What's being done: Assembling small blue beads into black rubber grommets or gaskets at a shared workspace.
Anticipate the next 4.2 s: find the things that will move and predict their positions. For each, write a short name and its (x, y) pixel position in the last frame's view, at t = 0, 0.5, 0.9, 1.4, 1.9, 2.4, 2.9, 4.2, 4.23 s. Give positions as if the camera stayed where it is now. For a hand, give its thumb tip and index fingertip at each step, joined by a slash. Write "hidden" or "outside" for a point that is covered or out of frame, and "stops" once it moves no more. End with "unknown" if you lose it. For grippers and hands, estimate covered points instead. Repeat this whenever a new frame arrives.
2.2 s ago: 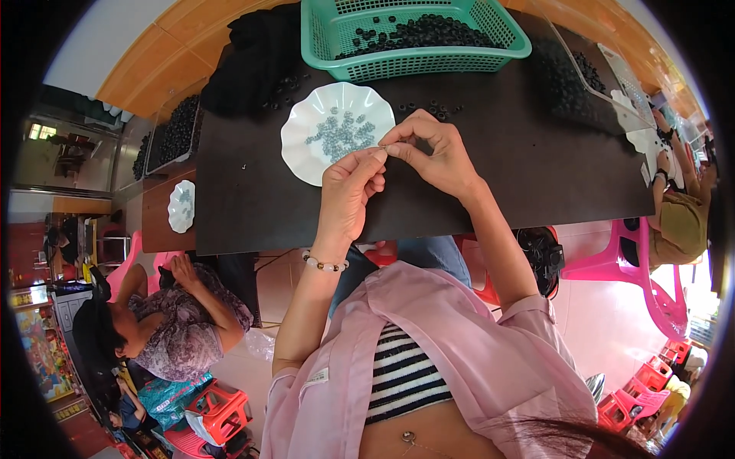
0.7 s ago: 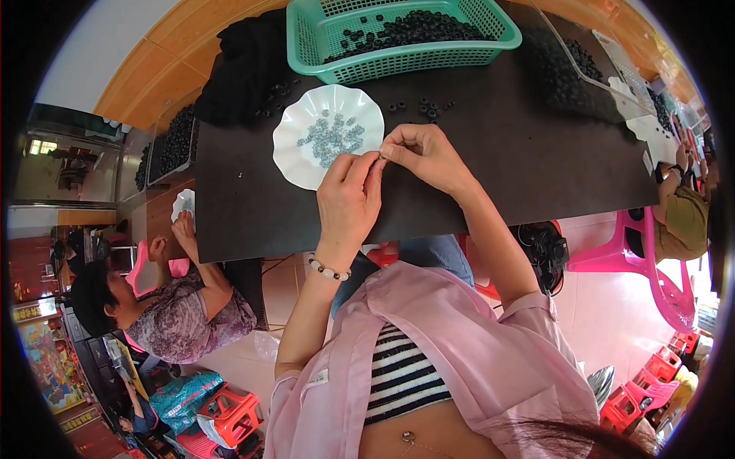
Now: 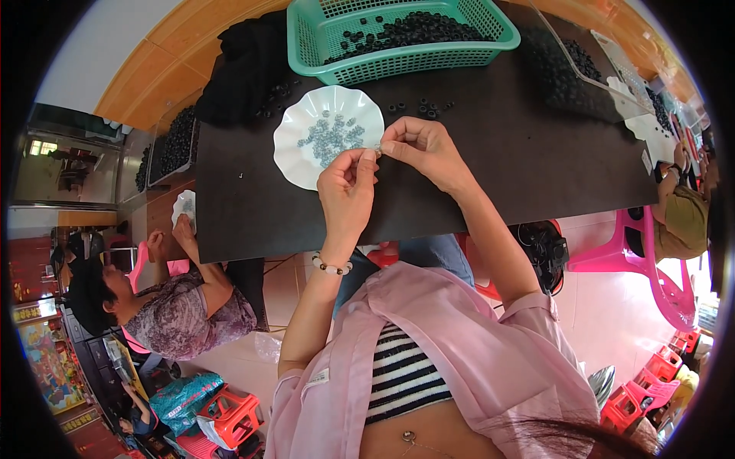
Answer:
black rubber grommet: hidden (325, 168) (343, 193) (359, 217) (355, 219) (358, 216) (359, 221) hidden hidden
small blue-grey bead: (379, 151) (389, 142) (383, 163) (368, 212) (366, 217) (364, 217) hidden hidden hidden
left hand: (371, 153)/(375, 157) (339, 164)/(330, 157) (324, 188)/(347, 178) (341, 220)/(362, 207) (342, 221)/(360, 210) (341, 218)/(361, 213) (348, 224)/(363, 214) (358, 221)/(373, 215) (356, 220)/(372, 214)
right hand: (385, 147)/(386, 145) (395, 142)/(394, 134) (393, 163)/(388, 157) (379, 221)/(374, 206) (375, 222)/(371, 212) (373, 219)/(370, 213) (369, 225)/(364, 215) (376, 228)/(369, 221) (376, 226)/(369, 218)

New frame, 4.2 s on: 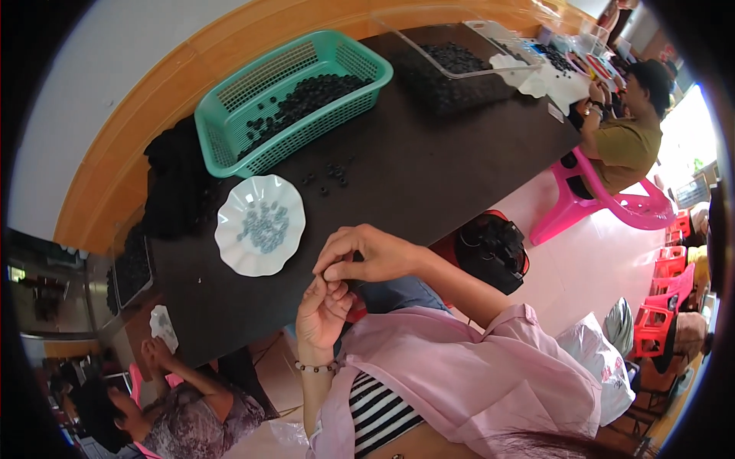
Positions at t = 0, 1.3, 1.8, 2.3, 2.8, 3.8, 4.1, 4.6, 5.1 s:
small black cap piece: hidden hidden hidden hidden hidden hidden hidden (341, 198) (329, 254)
right hand: (332, 277)/(324, 273) (367, 152)/(359, 147) (361, 155)/(354, 149) (369, 151)/(356, 147) (364, 162)/(354, 159) (361, 173)/(354, 166) (360, 172)/(354, 166) (345, 193)/(344, 192) (336, 253)/(329, 247)

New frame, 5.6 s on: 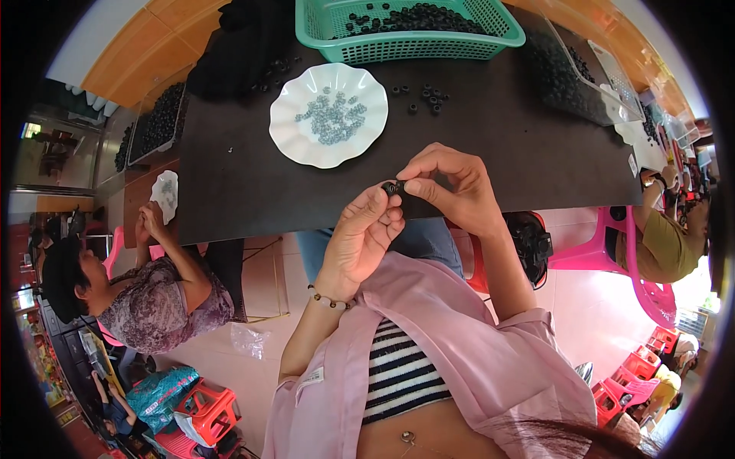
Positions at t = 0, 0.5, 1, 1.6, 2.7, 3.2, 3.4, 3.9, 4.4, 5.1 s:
black rubber grommet: (388, 188) (389, 190) (389, 195) (388, 215) (385, 220) (384, 208) (383, 208) (391, 210) (411, 169) hidden
small black cap piece: (399, 186) (397, 190) (395, 195) (397, 215) (392, 221) (394, 215) (394, 216) (399, 209) hidden hidden
left hand: (374, 192)/(389, 186) (378, 194)/(391, 189) (379, 200)/(391, 194) (373, 214)/(385, 219) (374, 226)/(386, 222) (375, 217)/(388, 211) (372, 217)/(385, 214) (374, 213)/(389, 215) (370, 193)/(390, 192) (376, 201)/(392, 192)
right hand: (410, 188)/(406, 178) (405, 193)/(403, 185) (408, 194)/(406, 188) (402, 226)/(376, 209) (390, 225)/(373, 212) (404, 221)/(370, 200) (406, 219)/(375, 192) (391, 229)/(375, 198) (414, 179)/(408, 163) (573, 49)/(576, 44)

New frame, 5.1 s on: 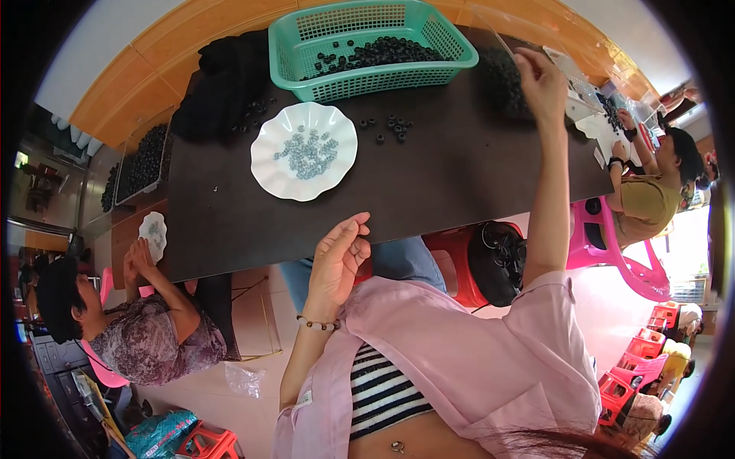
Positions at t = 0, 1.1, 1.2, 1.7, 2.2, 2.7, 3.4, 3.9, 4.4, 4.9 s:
black rubber grommet: (401, 138) (388, 172) (382, 190) (371, 214) (366, 215) (354, 219) (346, 218) (351, 219) (354, 223) (356, 224)
left hand: (351, 225)/(365, 216) (353, 220)/(368, 212) (360, 213)/(373, 206) (363, 214)/(373, 212) (359, 218)/(375, 209) (346, 220)/(362, 215) (340, 218)/(357, 217) (345, 219)/(361, 218) (348, 222)/(364, 220) (350, 224)/(366, 221)
right hand: (518, 58)/(522, 53) (396, 178)/(392, 163) (393, 196)/(387, 180) (384, 220)/(374, 202) (407, 175)/(400, 163) (425, 127)/(420, 118) (353, 144)/(344, 140) (331, 124)/(321, 123) (325, 124)/(319, 124) (328, 121)/(324, 120)

